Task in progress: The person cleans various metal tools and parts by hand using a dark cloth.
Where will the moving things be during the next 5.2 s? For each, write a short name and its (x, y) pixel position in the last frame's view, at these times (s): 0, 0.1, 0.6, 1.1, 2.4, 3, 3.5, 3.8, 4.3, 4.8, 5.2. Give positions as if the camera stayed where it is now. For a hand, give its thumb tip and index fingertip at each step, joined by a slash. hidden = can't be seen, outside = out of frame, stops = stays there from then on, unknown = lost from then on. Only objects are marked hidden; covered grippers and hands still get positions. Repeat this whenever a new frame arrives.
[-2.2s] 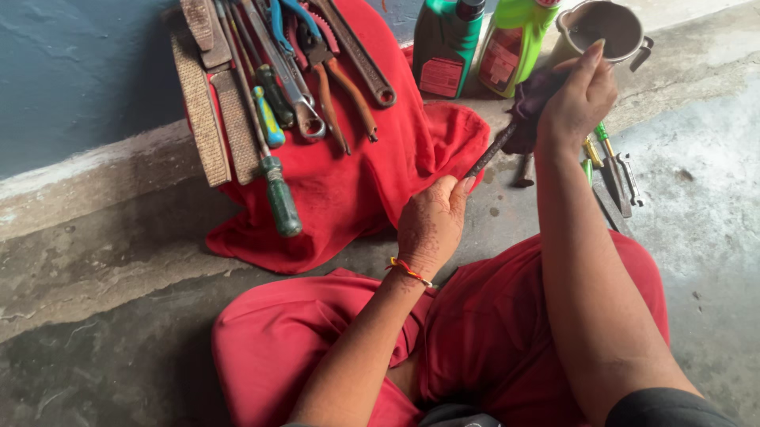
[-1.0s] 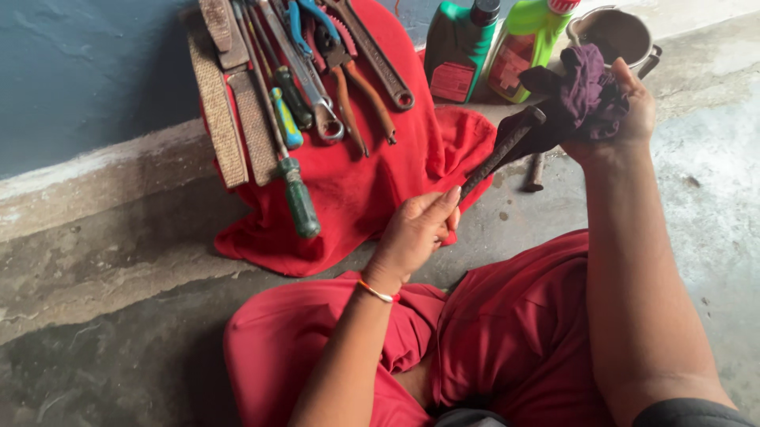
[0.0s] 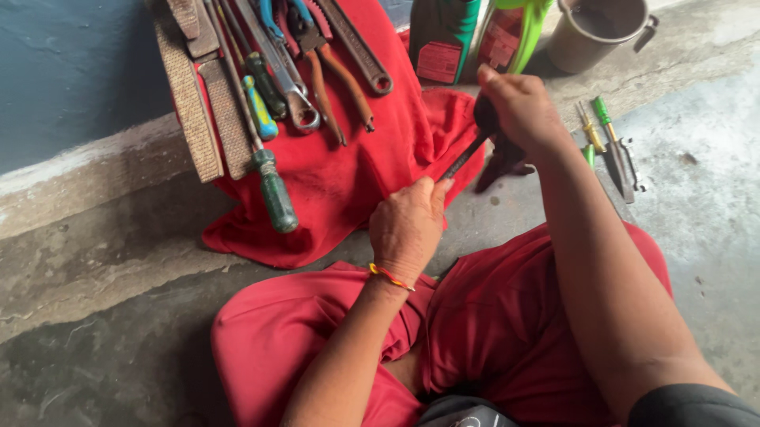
long dark metal rod: (465, 155) (468, 156) (465, 165) (468, 156) (485, 158) (486, 167) (460, 140) (455, 132) (453, 132) (467, 151) (456, 166)
dark purple cloth: (499, 140) (496, 127) (494, 151) (487, 127) (510, 116) (506, 122) (495, 97) (535, 105) (531, 75) (488, 115) (473, 110)
left hand: (449, 182)/(428, 205) (449, 180)/(444, 213) (455, 187)/(440, 208) (446, 174)/(443, 207) (473, 180)/(473, 208) (458, 181)/(467, 221) (448, 163)/(439, 180) (441, 161)/(433, 183) (442, 160)/(432, 185) (462, 171)/(447, 190) (449, 171)/(445, 190)
right hand: (483, 71)/(481, 106) (495, 64)/(480, 101) (471, 96)/(484, 119) (509, 62)/(496, 85) (539, 45)/(523, 79) (535, 39)/(518, 79) (517, 48)/(500, 69) (589, 75)/(566, 81) (546, 52)/(554, 42) (517, 49)/(491, 80) (515, 70)/(463, 72)

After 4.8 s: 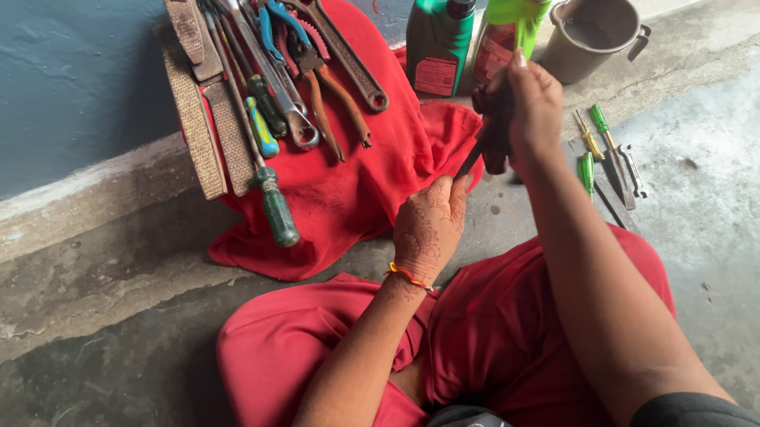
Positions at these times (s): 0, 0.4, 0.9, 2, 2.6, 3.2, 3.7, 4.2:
long dark metal rod: (473, 157) (463, 172) (481, 118) (464, 140) (476, 145) (475, 139) (486, 169) (476, 155)
dark purple cloth: (494, 121) (479, 116) (468, 138) (498, 98) (509, 81) (517, 81) (557, 119) (531, 93)
left hand: (468, 177)/(453, 196) (455, 176)/(452, 195) (472, 184)/(469, 173) (433, 159)/(423, 191) (456, 172)/(473, 190) (458, 178)/(459, 192) (464, 189)/(468, 206) (454, 177)/(441, 188)
right hand: (520, 55)/(496, 87) (519, 76)/(468, 80) (453, 110)/(463, 120) (482, 95)/(501, 87) (467, 95)/(501, 60) (495, 105)/(511, 53) (586, 30)/(572, 88) (553, 31)/(559, 27)

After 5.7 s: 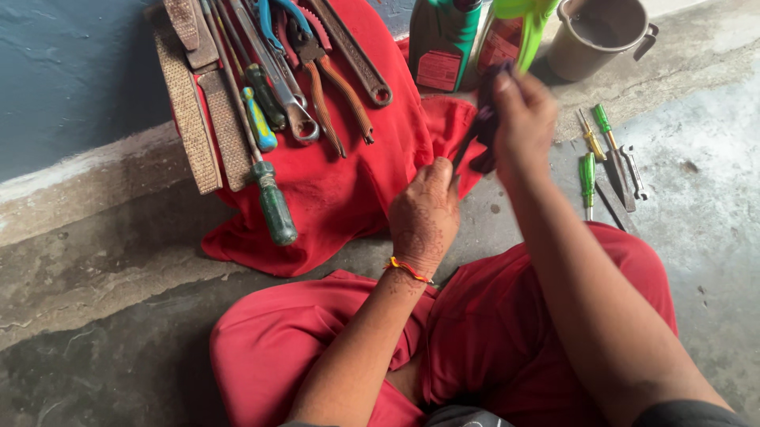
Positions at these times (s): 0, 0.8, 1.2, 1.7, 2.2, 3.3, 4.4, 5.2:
long dark metal rod: (464, 145) (455, 134) (453, 148) (450, 153) (453, 159) (462, 133) (462, 115) (454, 130)
dark purple cloth: (489, 113) (517, 111) (494, 110) (491, 106) (511, 150) (495, 165) (460, 164) (509, 118)
left hand: (456, 178)/(445, 173) (450, 173)/(439, 179) (414, 154)/(451, 166) (393, 143)/(454, 158) (397, 139)/(465, 166) (429, 165)/(452, 165) (416, 158)/(420, 181) (409, 151)/(435, 143)
right hand: (499, 79)/(487, 75) (538, 72)/(537, 47) (474, 109)/(470, 93) (473, 105)/(471, 93) (489, 106)/(484, 99) (470, 141)/(464, 131) (445, 163)/(439, 149) (520, 66)/(517, 66)

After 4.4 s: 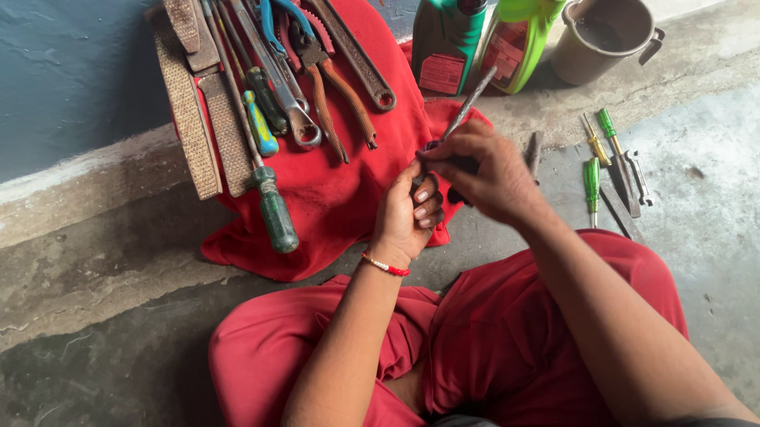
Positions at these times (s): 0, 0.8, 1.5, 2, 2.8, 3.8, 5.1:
long dark metal rod: (458, 119) (451, 134) (441, 136) (440, 130) (439, 124) (444, 129) (450, 131)
dark purple cloth: (457, 168) (506, 122) (467, 144) (473, 123) (450, 177) (500, 104) (464, 171)
left hand: (413, 162)/(417, 185) (406, 155)/(432, 147) (390, 157)/(417, 161) (389, 152)/(427, 151) (395, 148)/(414, 176) (390, 146)/(433, 145) (400, 151)/(429, 168)
right hand: (442, 167)/(436, 153) (517, 70)/(514, 71) (446, 142)/(440, 131) (457, 109)/(457, 101) (428, 150)/(419, 142) (488, 80)/(489, 69) (442, 151)/(442, 140)

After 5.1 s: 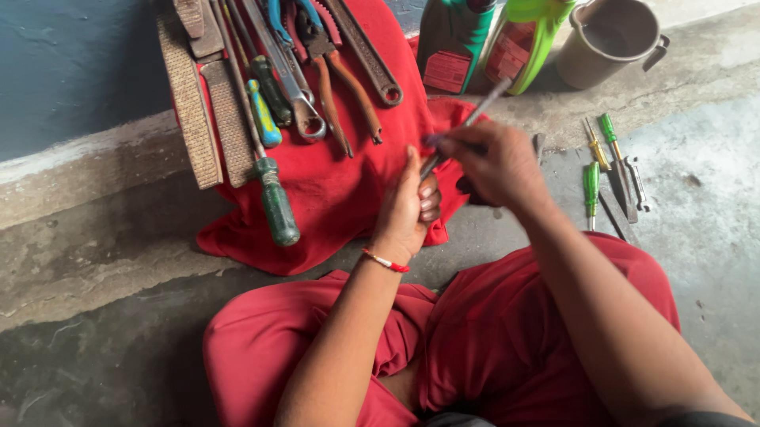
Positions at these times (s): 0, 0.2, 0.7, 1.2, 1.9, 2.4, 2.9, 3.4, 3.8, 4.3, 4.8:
long dark metal rod: (460, 130) (466, 136) (456, 130) (464, 135) (463, 122) (477, 115) (476, 128) (486, 120) (474, 122) (490, 124) (452, 122)
dark purple cloth: (470, 172) (515, 123) (483, 136) (505, 139) (453, 183) (460, 164) (490, 142) (471, 179) (518, 134) (539, 130) (522, 175)
left hand: (409, 147)/(436, 167) (412, 152)/(452, 164) (406, 150)/(443, 153) (452, 156)/(446, 142) (402, 144)/(426, 172) (405, 144)/(430, 176) (408, 138)/(424, 182) (414, 140)/(434, 177) (436, 149)/(450, 166) (455, 155)/(461, 143) (412, 126)/(412, 110)
right hand: (451, 150)/(450, 140) (509, 90)/(511, 83) (461, 124)/(458, 120) (516, 76)/(510, 79) (434, 162)/(433, 147) (436, 170)/(433, 154) (470, 142)/(469, 131) (458, 155)/(462, 145) (525, 68)/(516, 72) (560, 69)/(548, 68) (497, 121)/(496, 99)

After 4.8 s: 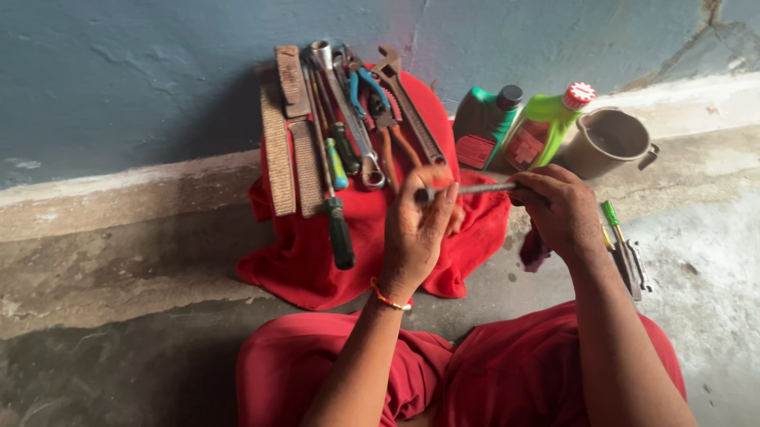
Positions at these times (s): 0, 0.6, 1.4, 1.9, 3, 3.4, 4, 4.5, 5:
long dark metal rod: (481, 189) (456, 111) (432, 112) (440, 114) (425, 111) (429, 113) stops
dark purple cloth: (534, 237) (495, 214) (486, 215) (499, 201) (492, 208) (496, 207) (502, 203) (546, 214) (639, 202)
left hand: (455, 187)/(453, 176) (446, 184)/(424, 141) (453, 186)/(434, 147) (453, 186)/(434, 148) (458, 185)/(437, 145) (457, 185)/(437, 146) (457, 183)/(435, 145) (455, 185)/(440, 143) (517, 242)/(519, 213)
right hand: (514, 192)/(514, 175) (478, 155)/(484, 156) (459, 147)/(463, 136) (469, 145)/(470, 134) (469, 159)/(458, 137) (473, 162)/(463, 140) (472, 154)/(466, 133) (558, 141)/(532, 150) (698, 174)/(688, 152)

